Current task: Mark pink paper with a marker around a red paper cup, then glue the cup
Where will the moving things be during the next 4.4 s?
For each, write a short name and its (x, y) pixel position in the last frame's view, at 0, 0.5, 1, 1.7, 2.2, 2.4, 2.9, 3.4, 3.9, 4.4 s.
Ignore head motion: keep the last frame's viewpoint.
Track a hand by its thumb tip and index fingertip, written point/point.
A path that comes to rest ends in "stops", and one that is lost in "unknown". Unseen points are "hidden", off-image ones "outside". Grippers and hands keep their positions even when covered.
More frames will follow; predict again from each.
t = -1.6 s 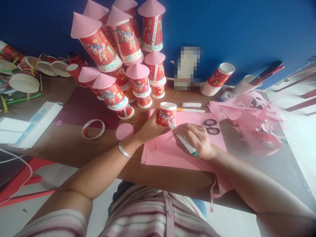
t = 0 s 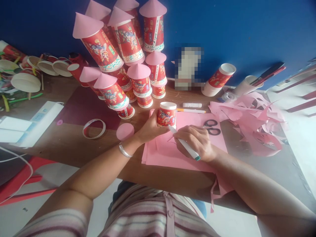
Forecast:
white marker with green end: (184, 143) (183, 149) (186, 146) (184, 150) (183, 148) (183, 148) (192, 137) (194, 135) stops
right hand: (177, 135)/(173, 137) (174, 143)/(169, 144) (175, 143)/(171, 142) (174, 144)/(170, 146) (174, 142)/(169, 143) (174, 142)/(170, 143) (183, 130)/(179, 130) (184, 128)/(180, 126) stops

